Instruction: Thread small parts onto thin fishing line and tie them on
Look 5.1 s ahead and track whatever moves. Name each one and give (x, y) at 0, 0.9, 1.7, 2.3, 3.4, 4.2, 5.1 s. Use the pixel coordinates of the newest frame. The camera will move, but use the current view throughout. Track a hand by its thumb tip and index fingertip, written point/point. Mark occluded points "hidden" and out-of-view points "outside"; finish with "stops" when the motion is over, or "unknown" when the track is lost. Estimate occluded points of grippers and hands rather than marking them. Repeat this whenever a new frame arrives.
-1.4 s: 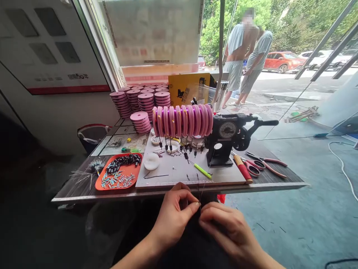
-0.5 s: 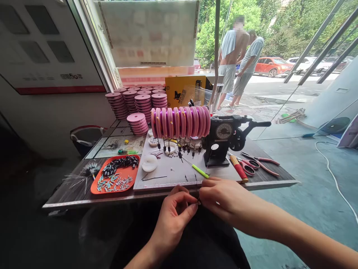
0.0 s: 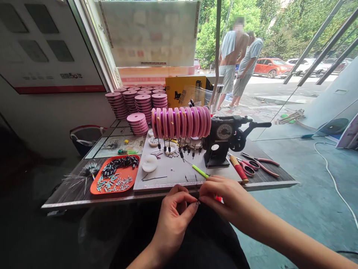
long thin metal needle: (155, 178) (155, 178) (155, 178) (155, 178) (152, 181) (172, 203) (174, 209)
thin fishing line with small black parts: (199, 201) (196, 199) (196, 200) (197, 201) (161, 201) (166, 204) (164, 207)
left hand: (199, 202)/(199, 208) (190, 216)/(198, 207) (201, 204)/(196, 207) (201, 203)/(197, 206) (168, 203)/(162, 214) (165, 198)/(168, 201) (163, 203)/(167, 204)
right hand: (201, 196)/(203, 205) (196, 195)/(198, 202) (196, 199)/(196, 201) (209, 191)/(210, 199) (168, 190)/(160, 186) (177, 202)/(177, 202) (178, 208)/(178, 210)

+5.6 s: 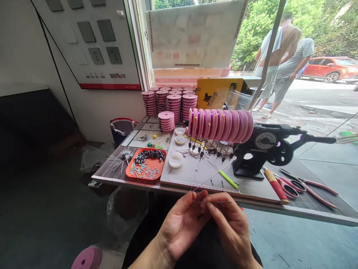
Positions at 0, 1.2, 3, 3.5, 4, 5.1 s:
pink-handled pliers: (308, 184) hidden (211, 216) (314, 186) (307, 188) (307, 188)
red and tan stick-shaped tool: (276, 185) (276, 185) (276, 185) (276, 185) (266, 191) (263, 187)
long thin metal needle: (213, 202) hidden (180, 231) (191, 213) (183, 222) hidden
thin fishing line with small black parts: (195, 199) (181, 212) (177, 203) (182, 202) (179, 204) (201, 199)
left hand: (195, 194)/(197, 196) (186, 232)/(189, 245) (199, 246)/(196, 255) (197, 239)/(196, 243) (199, 249)/(200, 251) (205, 210)/(204, 221)

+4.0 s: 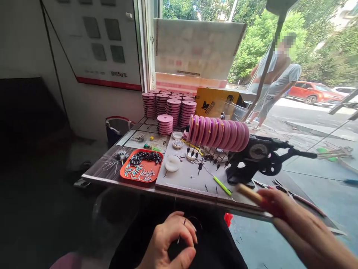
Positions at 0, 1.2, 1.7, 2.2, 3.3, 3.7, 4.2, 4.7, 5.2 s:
pink-handled scissors: (265, 187) hidden (277, 191) hidden (215, 238) (216, 237) (242, 221) (264, 207) (283, 195)
red and tan stick-shaped tool: (258, 199) (256, 195) (265, 194) stops
long thin metal needle: (183, 226) hidden hidden (185, 236) (184, 242) (185, 242) (186, 234) (184, 218) (180, 203)
thin fishing line with small black parts: (176, 209) (199, 204) (182, 212) (179, 213) (183, 214) (184, 214) (183, 214) (183, 207) (199, 170)
left hand: (195, 256)/(195, 258) (203, 215)/(201, 227) (184, 211)/(184, 207) (189, 214)/(187, 221) (189, 214)/(190, 223) (190, 215)/(190, 224) (190, 215)/(192, 218) (188, 213)/(192, 213) (175, 205)/(180, 211)
right hand: (259, 206)/(248, 194) (256, 188)/(249, 184) (283, 193)/(281, 199) unknown

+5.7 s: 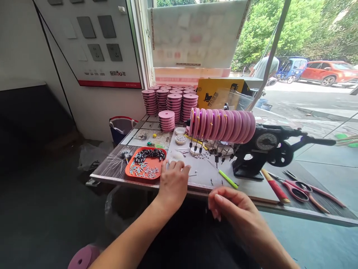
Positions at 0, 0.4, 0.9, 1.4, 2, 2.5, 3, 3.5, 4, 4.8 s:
thin fishing line with small black parts: (209, 205) (206, 215) (203, 211) (201, 208) (201, 208) (199, 209) (200, 210) (203, 211) hidden hidden
left hand: (185, 174)/(190, 172) (205, 211)/(206, 225) (200, 206)/(201, 228) (202, 208)/(201, 225) (202, 209)/(204, 229) (179, 208)/(182, 210) (196, 214)/(198, 220) (205, 213)/(210, 225) (175, 221)/(183, 216) (176, 171)/(178, 174)
right hand: (213, 196)/(209, 201) (214, 201)/(211, 212) (209, 202)/(206, 209) (205, 200)/(202, 208) (204, 200)/(202, 210) (212, 199)/(210, 209) (207, 203)/(203, 213) (208, 201)/(204, 211) (212, 194)/(209, 202) (209, 200)/(206, 203)

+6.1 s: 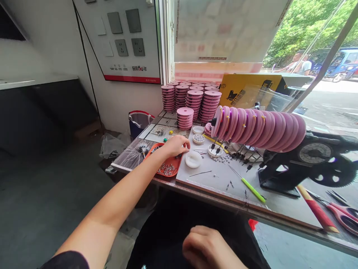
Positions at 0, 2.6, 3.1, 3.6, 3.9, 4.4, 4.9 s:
left hand: (192, 149)/(190, 148) outside (175, 210)/(173, 207) outside (202, 259)/(200, 261) (202, 215)/(198, 225) (205, 219)/(203, 224)
right hand: (185, 249)/(188, 264) outside outside outside (194, 256)/(196, 268) (198, 222)/(195, 231) (199, 218)/(196, 230)

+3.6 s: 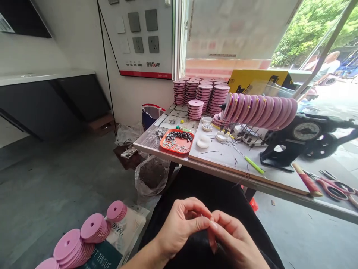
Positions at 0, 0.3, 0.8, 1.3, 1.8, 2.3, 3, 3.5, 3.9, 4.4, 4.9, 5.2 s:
thin fishing line with small black parts: hidden hidden hidden hidden hidden (216, 169) (214, 174) (213, 175) stops
left hand: (216, 224)/(215, 225) (211, 193)/(208, 198) (210, 172)/(207, 179) (212, 175)/(210, 178) (208, 166)/(207, 169) (212, 171)/(210, 168) (211, 173)/(211, 177) (212, 175)/(211, 176) (213, 178)/(212, 180) stops
right hand: (209, 221)/(210, 234) (204, 195)/(204, 208) (207, 177)/(203, 186) (208, 174)/(205, 184) (229, 169)/(231, 167) (223, 171)/(219, 173) (219, 174)/(215, 178) (219, 173)/(216, 179) (219, 172)/(215, 179) (218, 172)/(214, 180) stops

